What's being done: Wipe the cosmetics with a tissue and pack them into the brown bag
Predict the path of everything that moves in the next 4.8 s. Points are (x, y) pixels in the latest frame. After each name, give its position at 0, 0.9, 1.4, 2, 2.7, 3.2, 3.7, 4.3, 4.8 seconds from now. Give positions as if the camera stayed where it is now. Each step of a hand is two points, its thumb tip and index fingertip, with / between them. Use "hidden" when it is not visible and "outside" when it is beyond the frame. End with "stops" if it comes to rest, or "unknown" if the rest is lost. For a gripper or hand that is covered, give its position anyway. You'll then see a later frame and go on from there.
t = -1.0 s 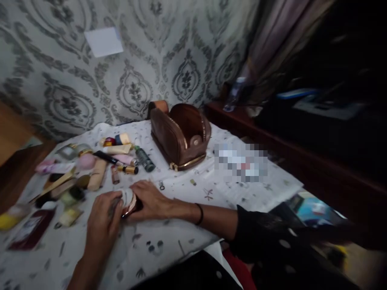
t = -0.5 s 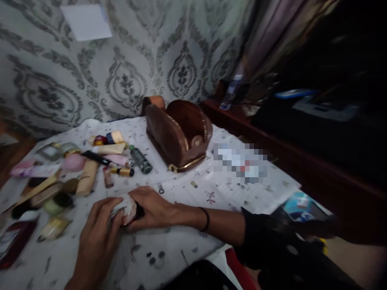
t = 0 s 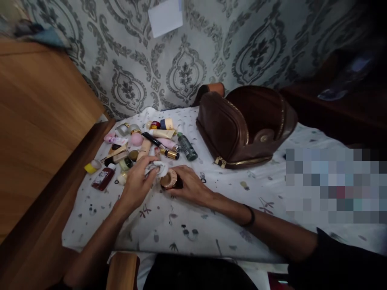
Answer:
white tissue: (158, 168) (172, 183) (156, 177) (172, 166) (177, 178) (173, 175) (160, 174) (152, 182) (153, 183)
red jar with rose-gold lid: (171, 180) (178, 183) (171, 180) (173, 181) (180, 182) (178, 180) (172, 180) stops
left hand: (155, 167)/(156, 161) (169, 180)/(181, 181) (150, 175)/(161, 173) (178, 170)/(175, 168) (179, 187)/(182, 181) (176, 188)/(183, 169) (168, 187)/(160, 179) (155, 187)/(150, 194) (159, 187)/(154, 194)
right hand: (165, 191)/(164, 173) (169, 192)/(169, 172) (169, 192)/(167, 174) (168, 193)/(169, 172) (169, 189)/(170, 171) (169, 188)/(170, 169) (168, 192)/(169, 177) (169, 190)/(170, 173) (169, 185)/(173, 171)

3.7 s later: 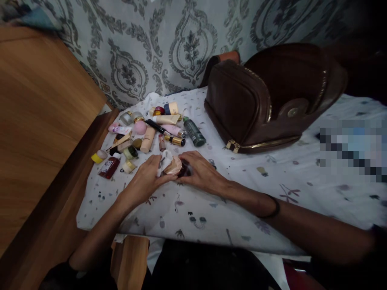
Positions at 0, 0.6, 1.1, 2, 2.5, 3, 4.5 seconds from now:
white tissue: (165, 161) (157, 170) (157, 171) (172, 159) (159, 165) (164, 172) (160, 165)
left hand: (174, 174)/(165, 167) (160, 174)/(155, 182) (164, 174)/(159, 181) (178, 153)/(175, 160) (165, 164)/(165, 165) (172, 177)/(166, 175) (166, 165)/(166, 156)
right hand: (174, 180)/(175, 164) (174, 177)/(175, 160) (174, 172)/(178, 158) (174, 178)/(176, 164) (174, 175)/(176, 157) (179, 172)/(177, 157) (178, 172)/(174, 156)

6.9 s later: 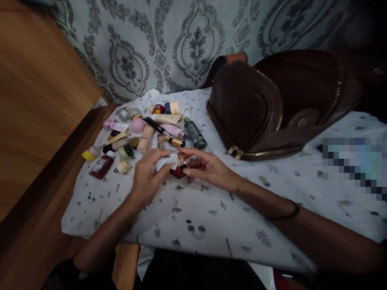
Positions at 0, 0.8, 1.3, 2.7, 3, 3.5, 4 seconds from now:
white tissue: (167, 161) (161, 155) (168, 162) (160, 160) (163, 166) (165, 166) (157, 161)
left hand: (172, 162)/(174, 155) (166, 156)/(164, 151) (172, 162)/(174, 155) (166, 160)/(163, 155) (167, 166)/(166, 160) (169, 166)/(169, 160) (165, 161)/(161, 156)
right hand: (184, 173)/(176, 150) (184, 173)/(178, 150) (179, 174)/(179, 157) (182, 173)/(182, 152) (183, 170)/(180, 147) (181, 173)/(177, 148) (180, 179)/(176, 161)

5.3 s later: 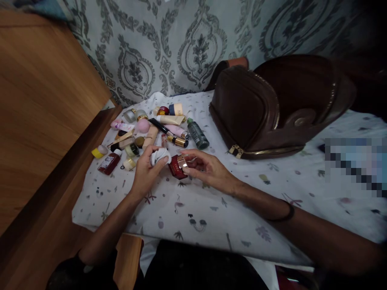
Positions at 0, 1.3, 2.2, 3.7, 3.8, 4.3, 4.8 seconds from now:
white tissue: (160, 156) (167, 161) (164, 164) (166, 160) stops
red jar with rose-gold lid: (181, 166) (182, 164) (182, 169) (180, 169) (180, 169) (183, 174) (183, 172)
left hand: (167, 156)/(163, 153) (173, 162)/(171, 156) (170, 163)/(167, 157) (173, 160)/(170, 156) (171, 161)/(168, 156) (173, 163)/(171, 157) (173, 160)/(171, 155)
right hand: (184, 169)/(178, 153) (184, 171)/(180, 151) (182, 167)/(182, 164) (184, 173)/(178, 158) (184, 173)/(179, 156) (182, 165)/(182, 166) (185, 162)/(179, 157)

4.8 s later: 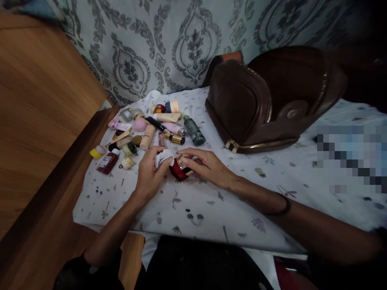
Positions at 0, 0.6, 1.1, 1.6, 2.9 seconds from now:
white tissue: (163, 158) (168, 169) (171, 163) (166, 165) (161, 157)
left hand: (170, 157)/(168, 152) (173, 168)/(171, 162) (177, 163)/(176, 155) (171, 164)/(170, 156) (171, 154)/(166, 154)
right hand: (181, 158)/(175, 154) (179, 169)/(176, 157) (180, 158)/(187, 159) (181, 156)/(188, 158) (185, 166)/(179, 154)

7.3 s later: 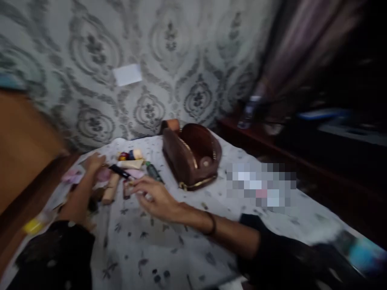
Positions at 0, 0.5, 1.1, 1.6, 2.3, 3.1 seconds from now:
white tissue: hidden hidden (134, 200) (121, 210) (121, 214) (121, 211)
frosted jar with gold lid: hidden hidden (145, 208) (144, 211) (145, 213) (141, 217)
right hand: (139, 195)/(131, 198) (145, 208)/(141, 205) (139, 223)/(138, 192) (137, 224)/(137, 201) (140, 229)/(141, 205) (143, 228)/(137, 205)

